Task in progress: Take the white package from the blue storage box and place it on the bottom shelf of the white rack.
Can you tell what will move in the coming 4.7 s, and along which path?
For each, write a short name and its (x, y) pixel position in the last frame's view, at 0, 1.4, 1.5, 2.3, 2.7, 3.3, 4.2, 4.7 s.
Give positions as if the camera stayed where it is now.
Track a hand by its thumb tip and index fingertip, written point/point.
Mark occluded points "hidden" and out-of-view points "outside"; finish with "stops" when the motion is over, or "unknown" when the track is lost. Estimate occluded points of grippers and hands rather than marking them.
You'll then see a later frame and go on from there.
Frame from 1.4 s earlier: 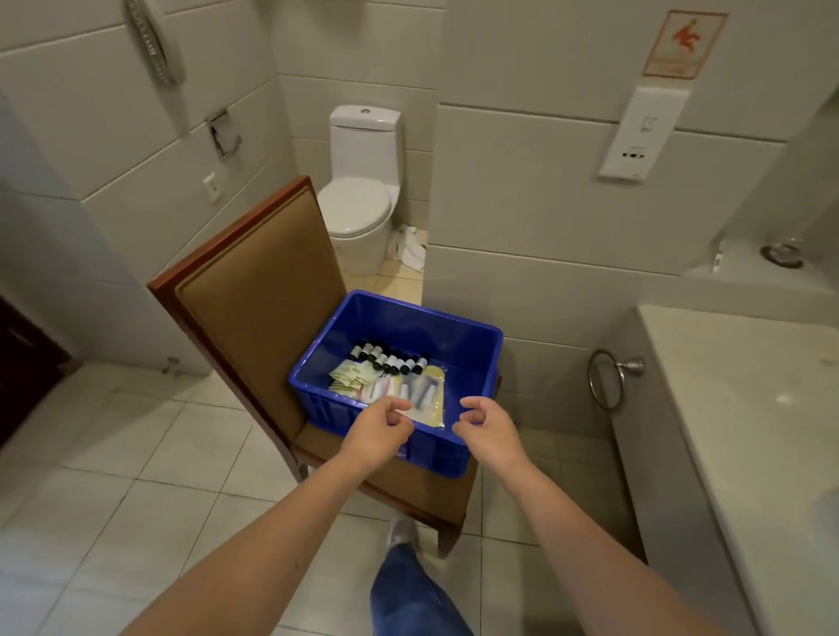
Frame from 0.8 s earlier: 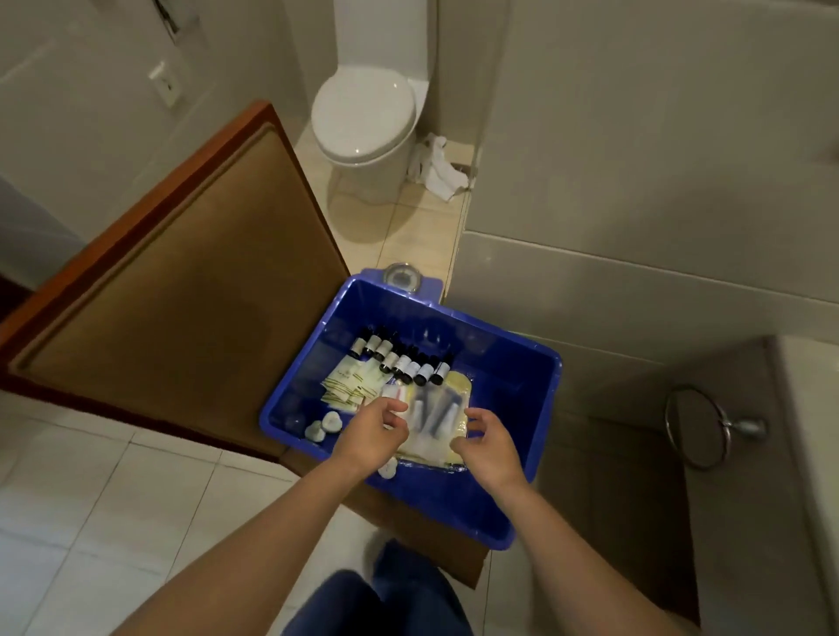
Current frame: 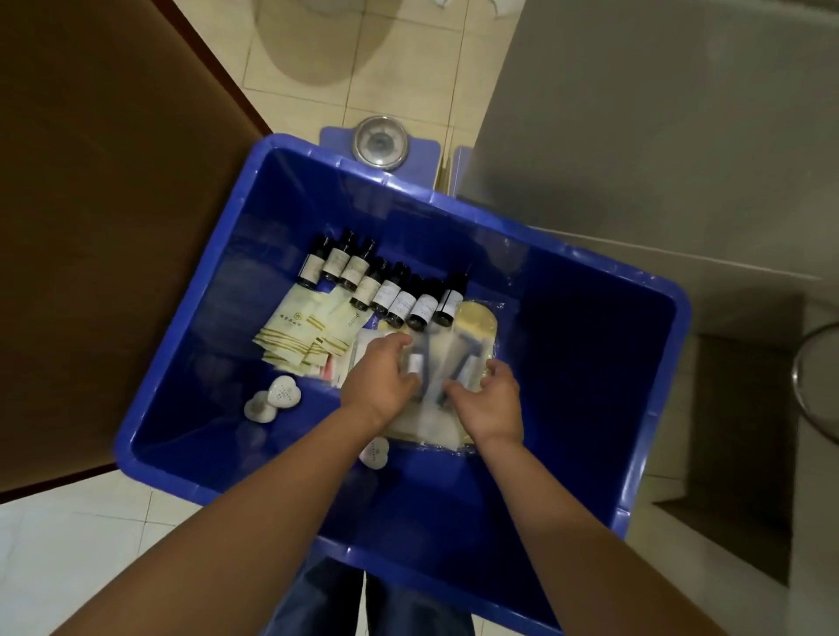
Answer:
white translucent toiletry package: (418, 365) (410, 388) (417, 399) outside hidden hidden hidden outside
white translucent toiletry package: (460, 368) (484, 419) (498, 437) outside hidden hidden hidden outside
left hand: (414, 373)/(409, 336) (424, 392)/(419, 376) (433, 407)/(424, 388) outside unknown
right hand: (447, 381)/(486, 361) (469, 410)/(484, 398) (486, 434)/(498, 418) outside unknown

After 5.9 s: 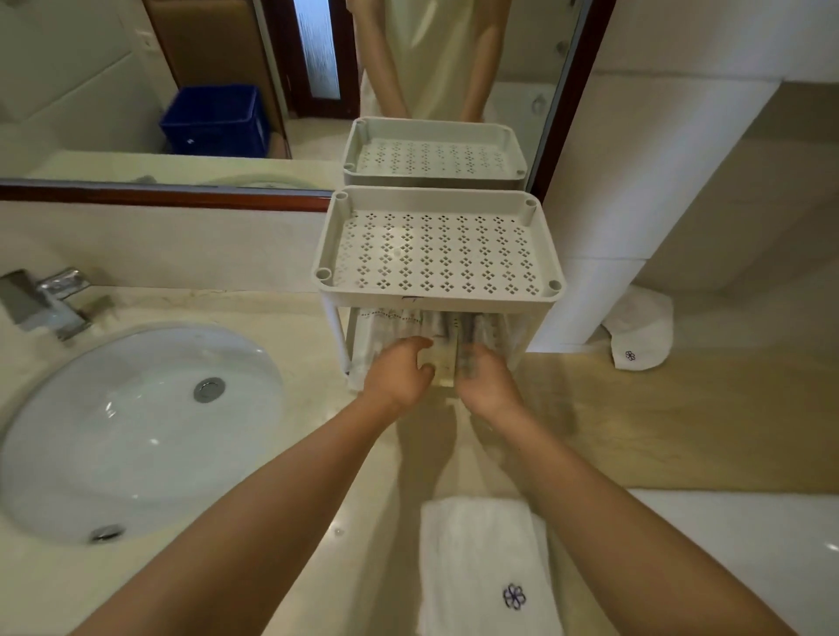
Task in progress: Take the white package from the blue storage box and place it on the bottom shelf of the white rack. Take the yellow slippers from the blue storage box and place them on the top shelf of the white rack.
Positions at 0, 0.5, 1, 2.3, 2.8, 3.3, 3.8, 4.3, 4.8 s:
left hand: (430, 363)/(429, 338) (360, 428)/(355, 400) (108, 598)/(104, 571) unknown
right hand: (455, 376)/(459, 349) (409, 439)/(418, 390) (182, 563)/(183, 496) unknown

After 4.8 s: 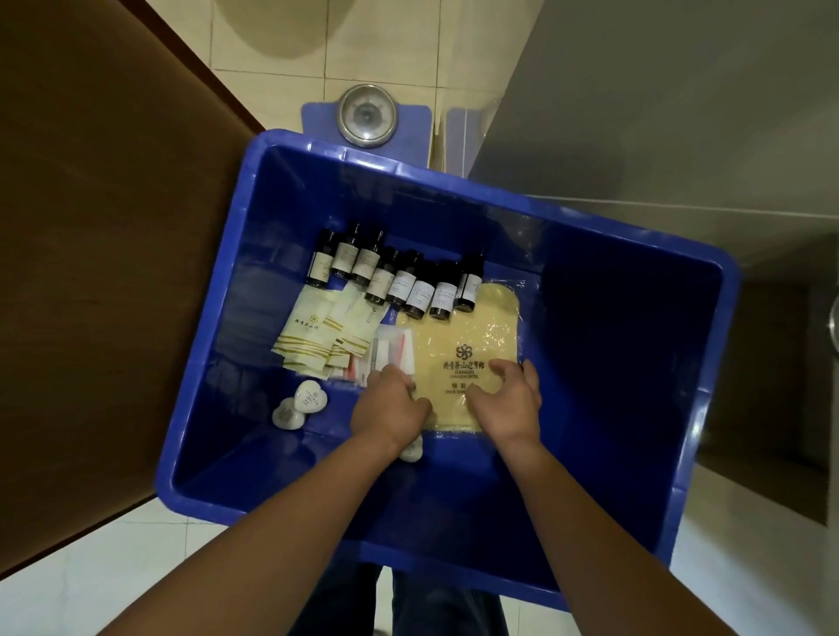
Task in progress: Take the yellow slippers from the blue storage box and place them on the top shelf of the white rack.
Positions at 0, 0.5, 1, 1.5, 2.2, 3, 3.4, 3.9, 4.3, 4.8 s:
yellow slippers in clear plastic wrap: (459, 358) (454, 362) (451, 362) (464, 373) (570, 373) hidden hidden hidden hidden hidden
left hand: (424, 397)/(410, 382) (426, 398)/(413, 381) (428, 402)/(414, 381) (434, 402)/(426, 387) (491, 354)/(457, 363) unknown
right hand: (472, 388)/(491, 359) (465, 377)/(515, 356) (457, 369)/(482, 361) (481, 369)/(482, 368) (628, 410)/(679, 379) unknown

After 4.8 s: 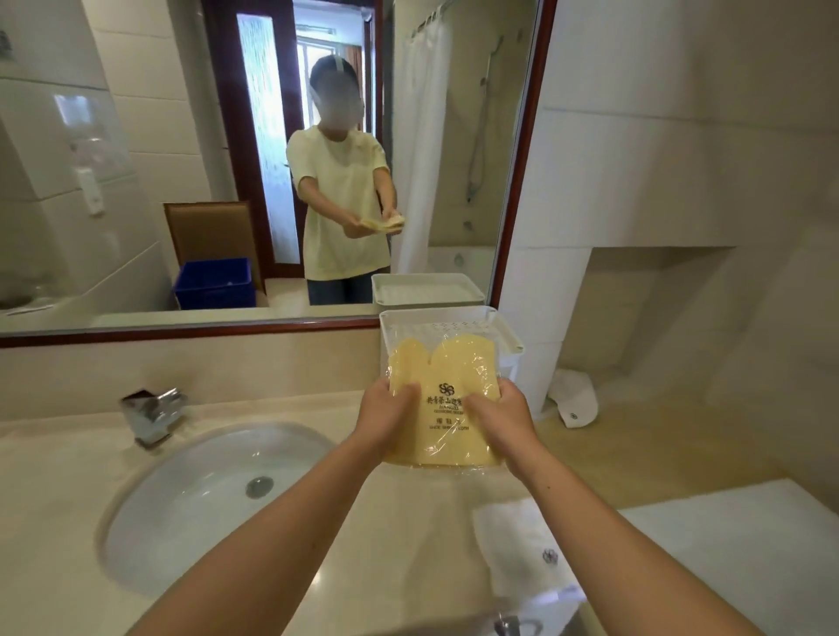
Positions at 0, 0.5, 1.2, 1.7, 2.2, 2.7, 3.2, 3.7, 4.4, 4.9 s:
yellow slippers in clear plastic wrap: (443, 400) (434, 324) (428, 336) (424, 341) (426, 347) (428, 340) stops
left hand: (414, 386)/(420, 388) (401, 314)/(395, 305) (406, 323)/(405, 314) (407, 329)/(404, 326) (415, 344)/(419, 319) (422, 341)/(419, 325) (423, 357)/(421, 340) (401, 335)/(412, 321) (328, 425)/(334, 402) (206, 635)/(202, 591)
right hand: (468, 399)/(468, 383) (466, 319)/(477, 294) (452, 332)/(444, 319) (439, 342)/(439, 331) (440, 348)/(423, 322) (437, 338)/(430, 319) (437, 357)/(430, 337) (435, 332)/(428, 315) (364, 428)/(361, 402) (272, 589)/(255, 552)

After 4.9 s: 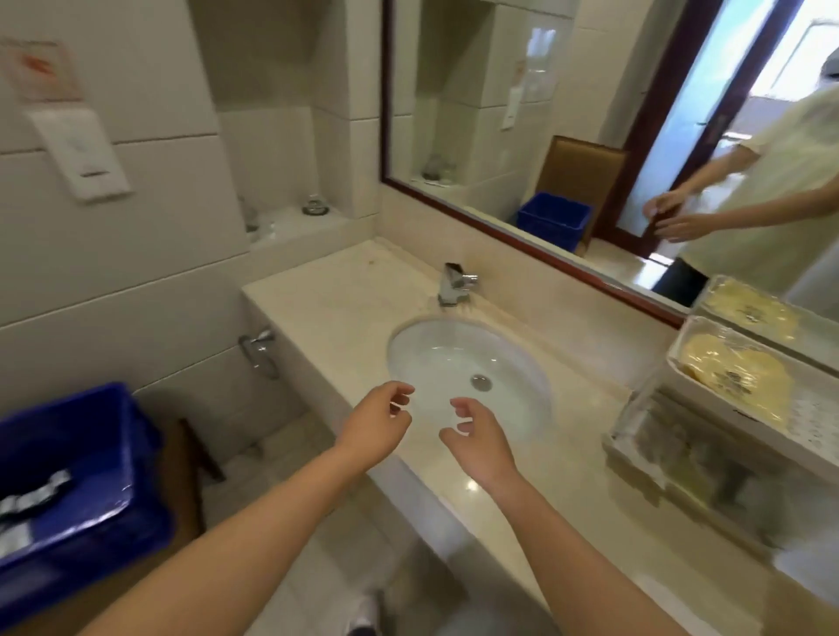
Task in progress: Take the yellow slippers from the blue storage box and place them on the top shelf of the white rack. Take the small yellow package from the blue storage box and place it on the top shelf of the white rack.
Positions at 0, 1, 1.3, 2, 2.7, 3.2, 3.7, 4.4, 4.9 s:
stack of small pale yellow striped packets: hidden hidden outside outside outside outside (8, 555) (28, 539) (18, 507)
left hand: (401, 413)/(414, 390) outside outside outside outside outside outside outside outside
right hand: (444, 429)/(450, 400) outside outside outside outside outside outside (10, 531)/(4, 526) (3, 497)/outside

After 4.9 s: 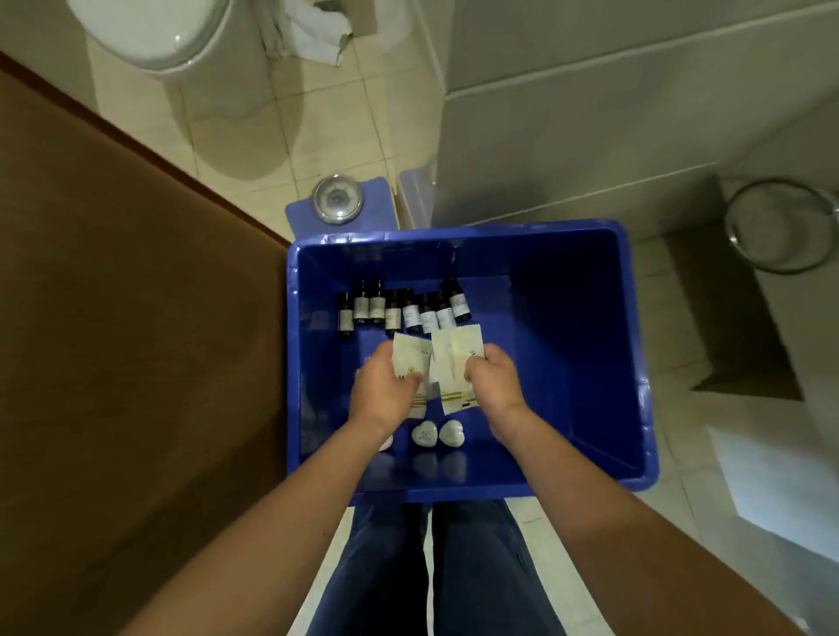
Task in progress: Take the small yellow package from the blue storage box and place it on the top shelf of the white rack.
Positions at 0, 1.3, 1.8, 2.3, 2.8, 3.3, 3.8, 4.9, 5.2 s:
stack of small pale yellow striped packets: (412, 367) outside outside hidden outside outside outside hidden outside
stack of small pale yellow striped packets: (458, 365) outside hidden hidden outside outside outside hidden outside
left hand: (419, 371)/(410, 353) outside unknown
right hand: (470, 371)/(468, 364) outside unknown

